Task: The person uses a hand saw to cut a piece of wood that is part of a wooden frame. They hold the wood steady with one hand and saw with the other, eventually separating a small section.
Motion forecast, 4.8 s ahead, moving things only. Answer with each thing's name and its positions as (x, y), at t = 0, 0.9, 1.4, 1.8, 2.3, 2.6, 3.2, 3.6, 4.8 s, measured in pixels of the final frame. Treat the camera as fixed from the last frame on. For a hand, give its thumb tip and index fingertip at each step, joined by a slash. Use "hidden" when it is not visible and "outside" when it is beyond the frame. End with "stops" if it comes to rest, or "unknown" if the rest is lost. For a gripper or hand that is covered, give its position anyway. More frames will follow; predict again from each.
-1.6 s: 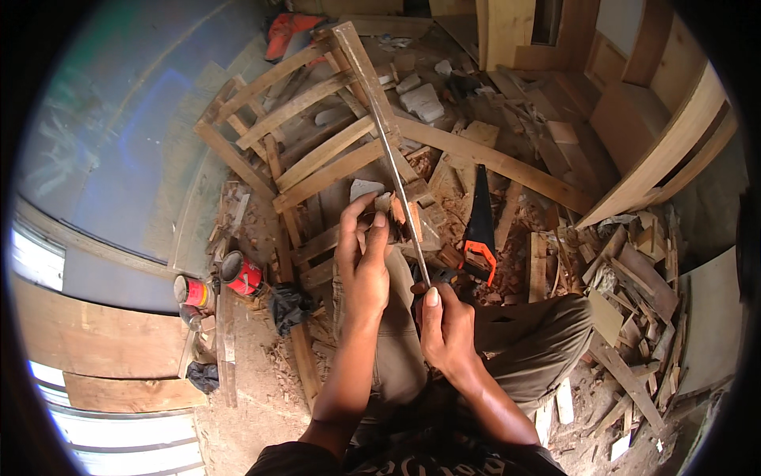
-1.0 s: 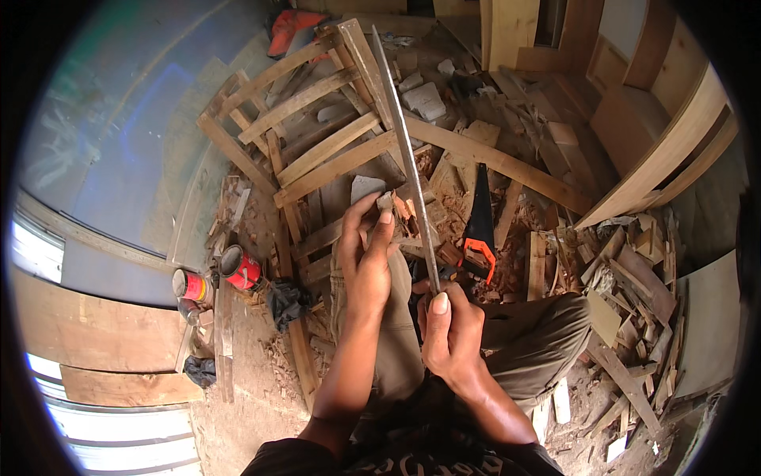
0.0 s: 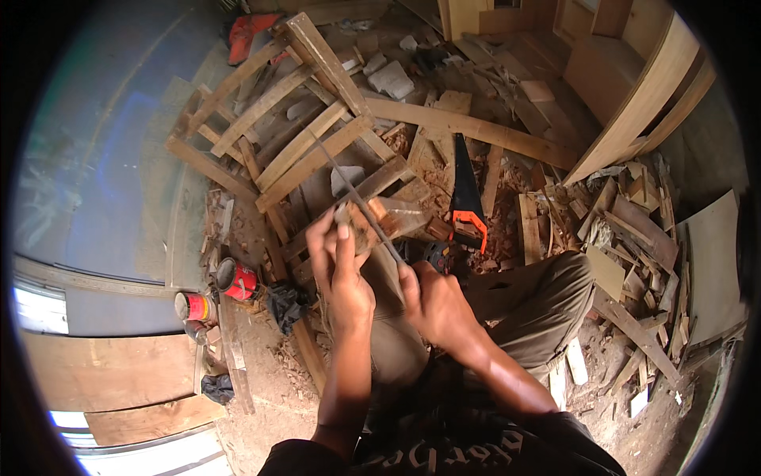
long machete with wooden handle: (364, 209) (379, 218) (462, 172) (422, 191) (441, 140) (464, 177) (435, 201) (357, 238) (377, 220)
wooden beam with notched end: (373, 220) (371, 235) (366, 231) (371, 239) (398, 240) (423, 246) (366, 206) (346, 215) (357, 220)
left hand: (338, 229)/(335, 211) (344, 249)/(334, 230) (340, 249)/(330, 228) (346, 258)/(339, 229) (384, 245)/(374, 219) (399, 259)/(411, 235) (303, 198)/(314, 179) (285, 215)/(293, 199) (326, 218)/(323, 205)
right hand: (402, 272)/(416, 281) (413, 284)/(416, 288) (433, 238)/(435, 242) (410, 223)/(407, 239) (428, 221)/(431, 219) (446, 194)/(449, 201) (438, 251)/(422, 267) (383, 284)/(373, 305) (398, 278)/(397, 298)

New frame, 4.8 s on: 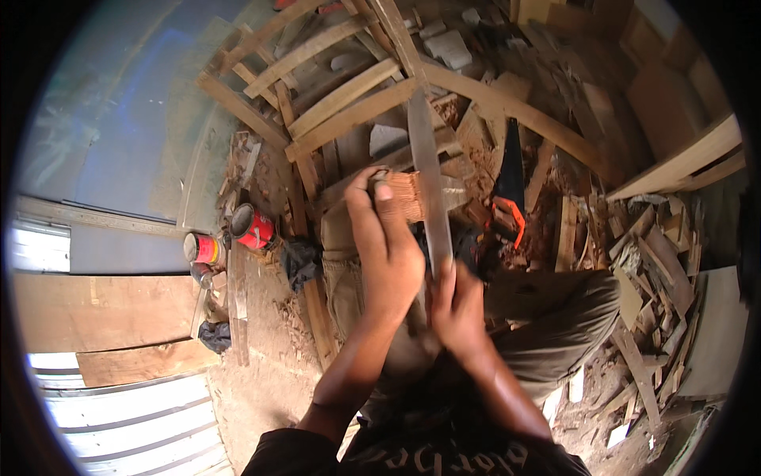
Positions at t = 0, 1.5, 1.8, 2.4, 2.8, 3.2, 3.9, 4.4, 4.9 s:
long machete with wooden handle: (432, 196) (449, 195) (441, 170) (429, 235) (413, 201) (413, 196) (426, 177) (442, 159) (404, 174)
wooden beam with notched end: (419, 195) (434, 198) (431, 212) (408, 187) (434, 212) (435, 213) (440, 214) (434, 202) (431, 211)
left hand: (385, 187)/(380, 170) (402, 184)/(401, 165) (410, 208)/(411, 183) (350, 171)/(357, 153) (388, 222)/(382, 194) (390, 238)/(378, 211) (388, 231)/(375, 208) (386, 220)/(373, 196) (383, 238)/(369, 218)
right hand: (443, 265)/(435, 286) (467, 246)/(456, 274) (458, 228)/(450, 249) (453, 287)/(446, 312) (442, 294)/(448, 263) (455, 288)/(463, 274) (462, 279)/(473, 261) (467, 275)/(484, 227) (462, 290)/(461, 224)

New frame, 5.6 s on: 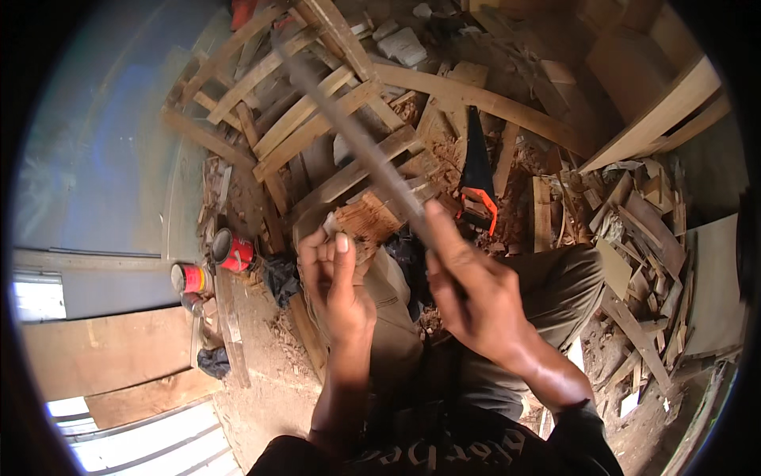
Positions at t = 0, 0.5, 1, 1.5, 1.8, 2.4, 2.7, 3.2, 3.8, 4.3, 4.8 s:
long machete with wooden handle: (372, 161) (354, 206) (363, 150) (352, 221) (344, 231) (366, 238) (341, 255) (311, 278) (323, 261) (337, 259) (310, 272)
wooden beam with notched end: (383, 211) (384, 208) (384, 209) (378, 224) (379, 219) (387, 228) (387, 230) (381, 234) stops
left hand: (336, 237)/(324, 223) (332, 242)/(326, 227) (332, 247)/(325, 235) (331, 262)/(322, 253) (326, 262)/(320, 253) (335, 282)/(329, 267) (329, 283)/(332, 277) (327, 288)/(326, 269) (327, 281)/(327, 269) (322, 278)/(320, 267) (328, 282)/(327, 272)
right hand: (435, 280)/(428, 211) (424, 290)/(403, 234) (426, 289)/(422, 215) (430, 297)/(407, 244) (433, 305)/(410, 256) (430, 307)/(402, 262) (419, 313)/(391, 263) (409, 327)/(379, 291) (412, 327)/(386, 283) (420, 316)/(397, 275) (413, 323)/(396, 286)

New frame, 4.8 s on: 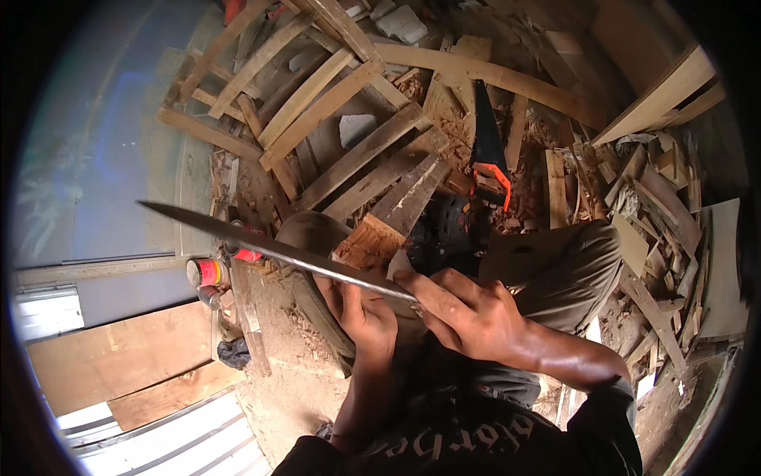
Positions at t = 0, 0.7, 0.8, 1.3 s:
long machete with wooden handle: (319, 265) (352, 258) (357, 256) (382, 266)
right hand: (427, 311)/(406, 276) (437, 303)/(429, 275) stops

